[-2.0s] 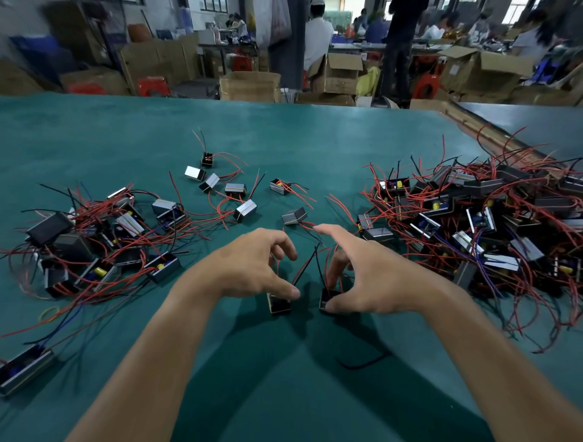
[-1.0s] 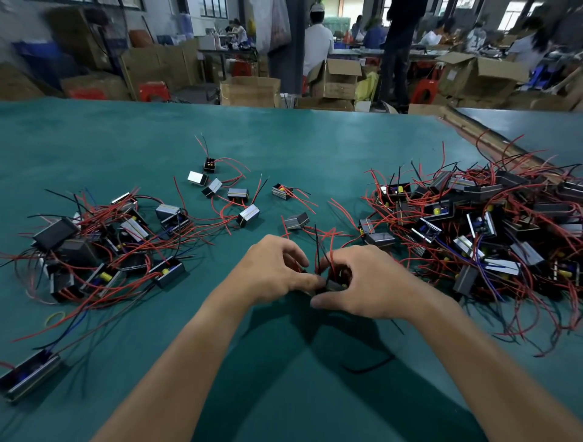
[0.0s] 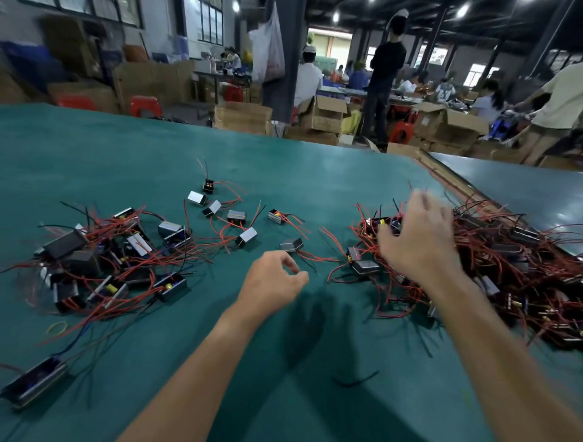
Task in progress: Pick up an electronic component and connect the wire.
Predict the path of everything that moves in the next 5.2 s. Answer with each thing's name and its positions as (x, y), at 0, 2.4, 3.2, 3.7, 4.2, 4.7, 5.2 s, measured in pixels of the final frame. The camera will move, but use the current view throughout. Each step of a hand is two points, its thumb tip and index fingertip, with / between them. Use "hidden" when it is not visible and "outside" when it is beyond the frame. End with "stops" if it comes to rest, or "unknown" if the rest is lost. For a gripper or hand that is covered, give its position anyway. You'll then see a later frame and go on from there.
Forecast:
black and silver wired module with yellow part: hidden (264, 198) (329, 249) (319, 263) (330, 268) (318, 318) (321, 314)
small black module with red and black wires: hidden (262, 256) (243, 252) (232, 249) (282, 294) (280, 300) (283, 295)
left hand: (302, 273)/(295, 275) (294, 280)/(290, 280) (255, 260)/(241, 243) (232, 251)/(228, 239) (292, 270)/(283, 277) (286, 286)/(285, 274) (290, 268)/(294, 269)
right hand: (383, 225)/(413, 202) (254, 200)/(257, 205) (320, 234)/(328, 259) (314, 247)/(334, 276) (323, 245)/(333, 265) (300, 300)/(318, 302) (309, 295)/(321, 302)

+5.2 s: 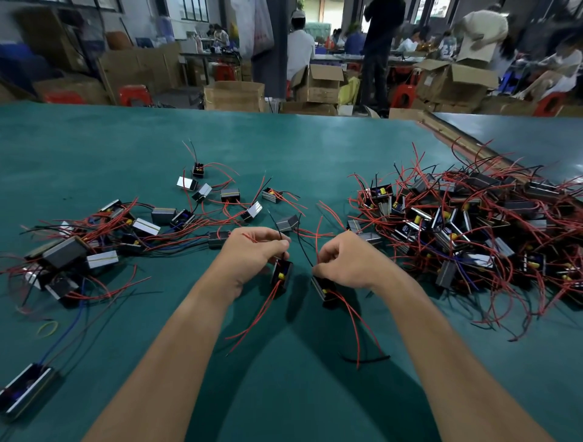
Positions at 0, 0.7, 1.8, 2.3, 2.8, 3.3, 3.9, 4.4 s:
black and silver wired module with yellow part: (323, 288) (326, 282) (323, 296) (320, 294) (339, 310) stops
small black module with red and black wires: (281, 272) hidden (268, 286) stops
left hand: (286, 244)/(290, 245) (286, 235)/(292, 235) (293, 238)/(301, 230) (294, 235)/(301, 236) (294, 247)/(299, 242) (297, 243)/(302, 240) (300, 250)/(301, 250) (296, 241)/(295, 242)
right hand: (309, 270)/(322, 276) (311, 267)/(313, 266) (299, 242)/(297, 225) (311, 224)/(306, 229) (304, 235)/(299, 232) (302, 236)/(301, 236) (308, 235)/(307, 244) (311, 234)/(304, 236)

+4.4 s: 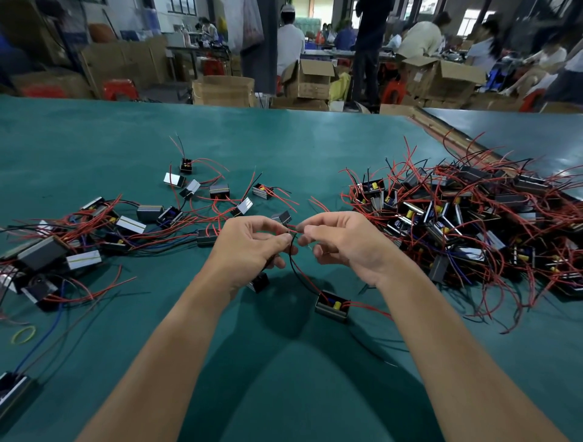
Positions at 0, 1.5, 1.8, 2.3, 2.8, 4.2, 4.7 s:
left hand: (288, 237)/(287, 238) (294, 245)/(299, 245) (296, 250)/(297, 250) (294, 248)/(293, 245) (296, 241)/(294, 243) (300, 265)/(299, 264) (304, 257)/(303, 251)
right hand: (303, 230)/(296, 231) (296, 232)/(297, 239) (297, 233)/(300, 242) (299, 235)/(300, 238) (299, 237)/(297, 238) (300, 258)/(306, 257) (303, 253)/(311, 257)

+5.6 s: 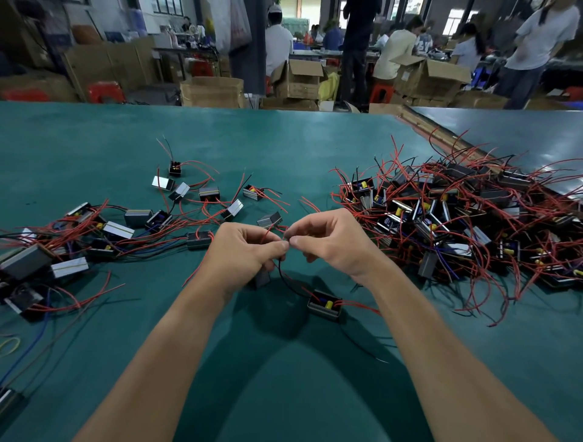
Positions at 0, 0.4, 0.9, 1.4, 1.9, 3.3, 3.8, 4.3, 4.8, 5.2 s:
black and silver wired module with yellow part: (324, 305) (324, 305) (323, 305) (323, 306) (324, 304) (324, 307) (325, 306) (324, 306) (337, 288) (336, 288)
small black module with red and black wires: (261, 278) (262, 278) (261, 278) (260, 278) hidden (260, 286) (259, 287) (259, 299) (257, 298) (266, 288)
left hand: (287, 244)/(282, 255) (288, 248)/(285, 251) (292, 252)/(291, 258) (284, 247)/(285, 252) (297, 250)/(298, 254) (275, 237)/(278, 243) (291, 248)/(288, 239) (291, 255)/(287, 252) (286, 254)/(283, 251) (281, 314)/(289, 287)
right hand: (290, 241)/(286, 239) (291, 244)/(291, 244) (292, 253)/(298, 259) (287, 249)/(290, 247) (296, 248)/(307, 254) (290, 232)/(302, 266) (285, 256)/(285, 267) (295, 288)/(284, 271) (313, 274)/(305, 261) (300, 251)/(299, 236)

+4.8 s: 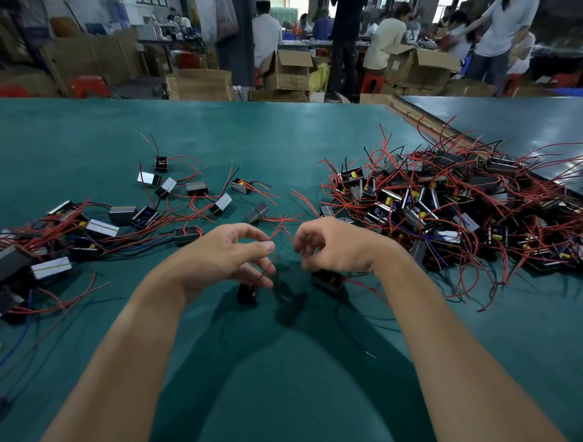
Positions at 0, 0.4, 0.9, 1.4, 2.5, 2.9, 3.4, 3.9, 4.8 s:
small black module with red and black wires: (246, 293) (254, 283) (257, 297) hidden (224, 275) (234, 280) (244, 284) (240, 291) (236, 289)
left hand: (274, 247)/(271, 245) (269, 309)/(277, 281) (246, 324)/(292, 309) (235, 288)/(280, 272) (204, 283)/(268, 284) (231, 269)/(250, 270) (260, 240)/(281, 229) (271, 243)/(277, 257) (267, 240)/(271, 252)
right hand: (303, 267)/(294, 254) (289, 244)/(287, 229) (283, 229)/(277, 231) (300, 208)/(298, 216) (294, 218)/(295, 223) (292, 220)/(292, 224) (275, 232)/(272, 228) (274, 236)/(276, 236) (275, 239)/(272, 237)

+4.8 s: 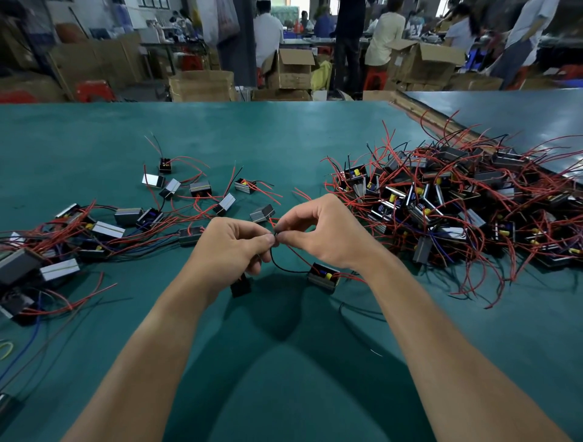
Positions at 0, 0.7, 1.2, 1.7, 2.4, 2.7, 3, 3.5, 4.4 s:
black and silver wired module with yellow part: (323, 276) (324, 278) (323, 280) (324, 279) (324, 279) (326, 279) (324, 282) (322, 288) (317, 287)
small black module with red and black wires: (240, 286) (240, 287) (239, 288) (246, 287) (248, 286) (248, 286) (247, 290) (245, 297) (246, 276)
left hand: (270, 238)/(274, 249) (276, 241)/(279, 254) (279, 251)/(281, 261) (278, 240)/(281, 253) (282, 243)/(281, 256) (279, 237)/(284, 248) (282, 248)/(285, 258) (290, 264)/(290, 264) (278, 231)/(282, 233)
right hand: (279, 236)/(275, 234) (285, 241)/(284, 244) (282, 249)/(283, 247) (282, 241)/(289, 242) (286, 239)/(296, 247) (288, 234)/(288, 235) (288, 244)/(287, 241) (292, 250)/(285, 241) (273, 258)/(279, 262)

